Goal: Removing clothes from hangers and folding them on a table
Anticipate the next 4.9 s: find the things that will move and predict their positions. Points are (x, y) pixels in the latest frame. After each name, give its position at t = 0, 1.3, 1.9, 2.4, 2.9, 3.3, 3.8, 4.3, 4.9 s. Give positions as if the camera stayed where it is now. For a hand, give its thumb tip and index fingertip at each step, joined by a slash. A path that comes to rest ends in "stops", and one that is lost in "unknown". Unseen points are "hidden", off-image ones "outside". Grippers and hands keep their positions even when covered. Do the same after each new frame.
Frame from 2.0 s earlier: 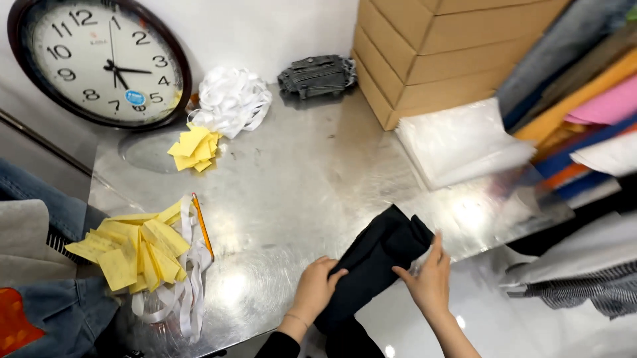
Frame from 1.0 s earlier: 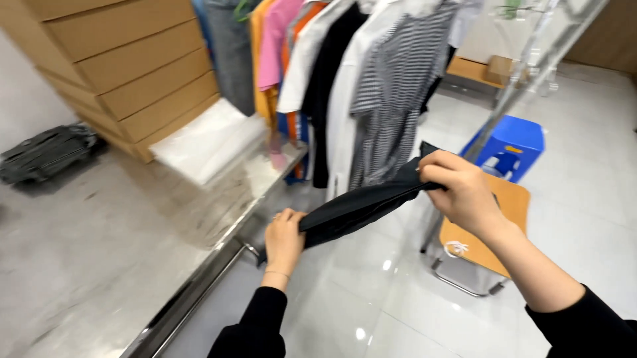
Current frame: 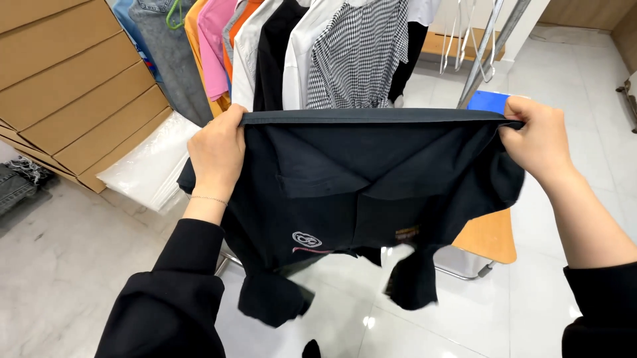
black and green collared shirt: (353, 194) (349, 159) (364, 240) (383, 200) (381, 111) (368, 84) (340, 119) (284, 182) (291, 193)
silver wire hanger: (448, 40) (448, 40) (448, 40) (448, 40) (448, 40) (454, 20) (406, 111) (332, 181) (372, 184)
left hand: (229, 124)/(240, 127) (290, 85)/(288, 93) (340, 194)/(341, 179) (344, 150)/(342, 146) (367, 72)/(380, 66) (353, 63)/(360, 60) (315, 88)/(324, 76) (280, 141)/(291, 128) (295, 157)/(288, 147)
right hand: (516, 134)/(526, 126) (426, 225)/(421, 198) (348, 162)/(371, 181) (393, 171)/(393, 174) outside outside/(465, 8) (413, 97)/(407, 99) (358, 213)/(345, 204) (376, 194)/(361, 191)

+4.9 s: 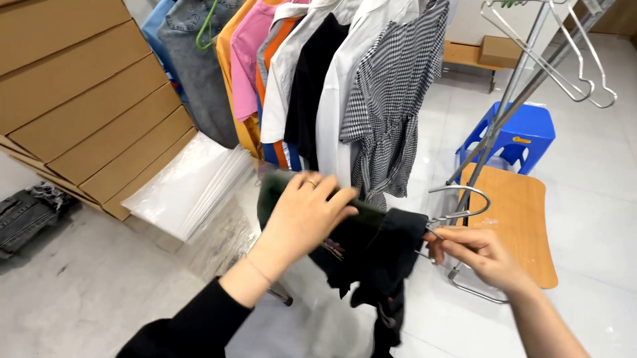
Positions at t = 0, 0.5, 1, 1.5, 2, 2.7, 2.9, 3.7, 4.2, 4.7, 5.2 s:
black and green collared shirt: (358, 254) (355, 266) (351, 249) (374, 216) (461, 216) (432, 67) (414, 78) (450, 75) stops
gray denim shorts: (28, 217) (28, 217) (28, 217) (28, 217) (28, 217) (28, 217) (28, 217) (28, 217) (28, 217) (28, 217) (47, 221)
silver wire hanger: (433, 229) (450, 198) (382, 194) (402, 185) (516, 157) outside outside hidden hidden hidden hidden
left hand: (356, 207)/(348, 196) (347, 183)/(331, 189) (300, 198)/(293, 198) (324, 186)/(322, 183) (370, 146)/(364, 144) (435, 42)/(438, 58) (411, 49)/(417, 66) (65, 278)/(79, 260) outside outside outside
right hand: (444, 245)/(425, 240) (436, 260)/(431, 252) (479, 201)/(475, 208) (465, 216)/(467, 188) (579, 196)/(581, 195) (433, 35)/(446, 20) (418, 59)/(430, 46) (241, 155)/(234, 142) (153, 233)/(150, 223) (76, 224)/(82, 216) (58, 217)/(80, 213)

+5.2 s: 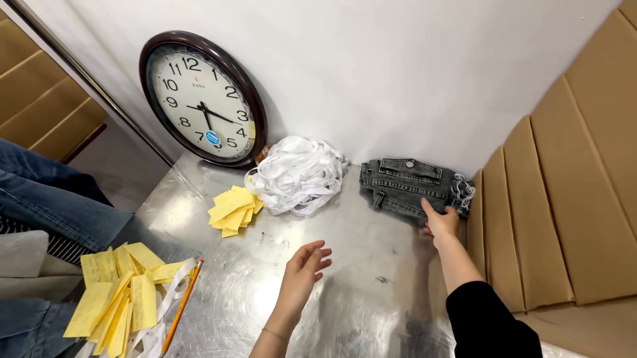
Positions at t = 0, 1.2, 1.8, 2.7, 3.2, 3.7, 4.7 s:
gray denim shorts: (413, 189) outside hidden hidden hidden hidden hidden
left hand: (318, 250)/(325, 243) outside unknown
right hand: (423, 198)/(434, 209) outside unknown

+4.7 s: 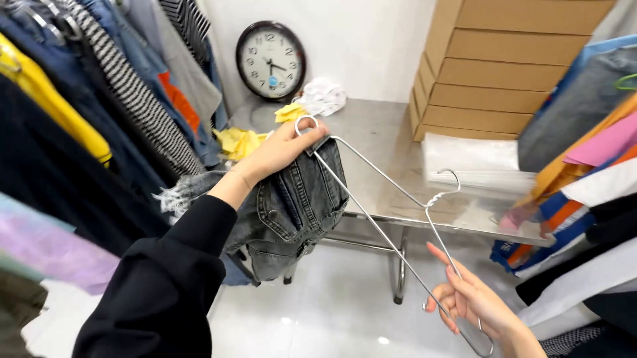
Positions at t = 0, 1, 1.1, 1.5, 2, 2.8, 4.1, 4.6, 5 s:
gray denim shorts: (284, 209) (283, 240) (278, 242) (253, 281) (252, 249) (402, 271) outside outside hidden
silver wire hanger: (408, 234) (293, 213) (278, 212) (233, 222) (249, 195) (424, 243) outside outside hidden
left hand: (322, 129)/(326, 137) (106, 189)/(137, 189) (84, 197)/(117, 198) (19, 215)/(59, 214) (4, 243)/(63, 220) (303, 154)/(324, 163) outside outside (612, 175)/(618, 168)
right hand: (447, 268)/(428, 247) (420, 249)/(407, 241) (441, 241)/(423, 244) (400, 267)/(412, 269) (354, 236)/(357, 227) (469, 263)/(458, 266) outside outside outside

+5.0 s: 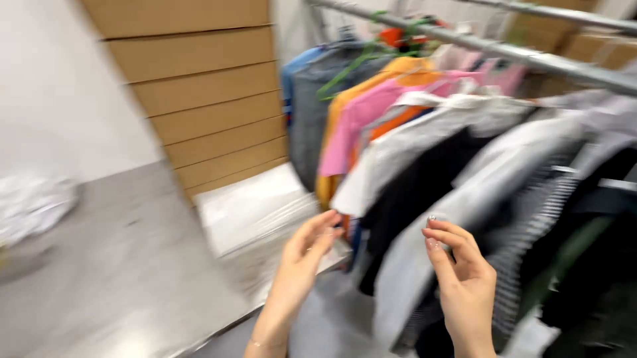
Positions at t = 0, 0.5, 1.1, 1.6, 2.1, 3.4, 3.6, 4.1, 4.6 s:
left hand: (331, 233)/(337, 214) outside outside (126, 269)/(134, 250) (128, 344)/(139, 316) outside outside outside outside
right hand: (432, 244)/(425, 236) (227, 295)/(224, 293) (199, 271)/(203, 259) (245, 245)/(251, 233) (267, 342)/(275, 319) outside outside outside outside

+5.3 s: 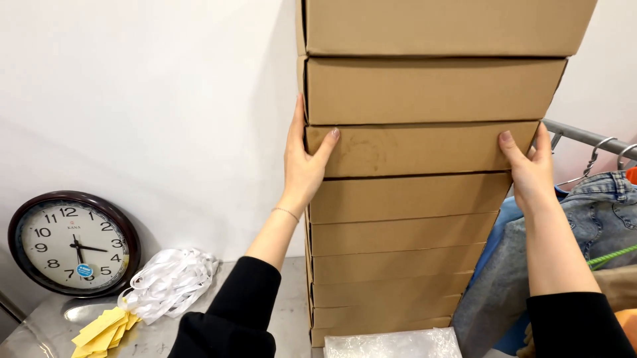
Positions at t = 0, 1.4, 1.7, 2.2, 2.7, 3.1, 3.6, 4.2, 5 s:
left hand: (334, 131)/(299, 97) outside outside outside unknown
right hand: (506, 132)/(522, 115) outside outside unknown

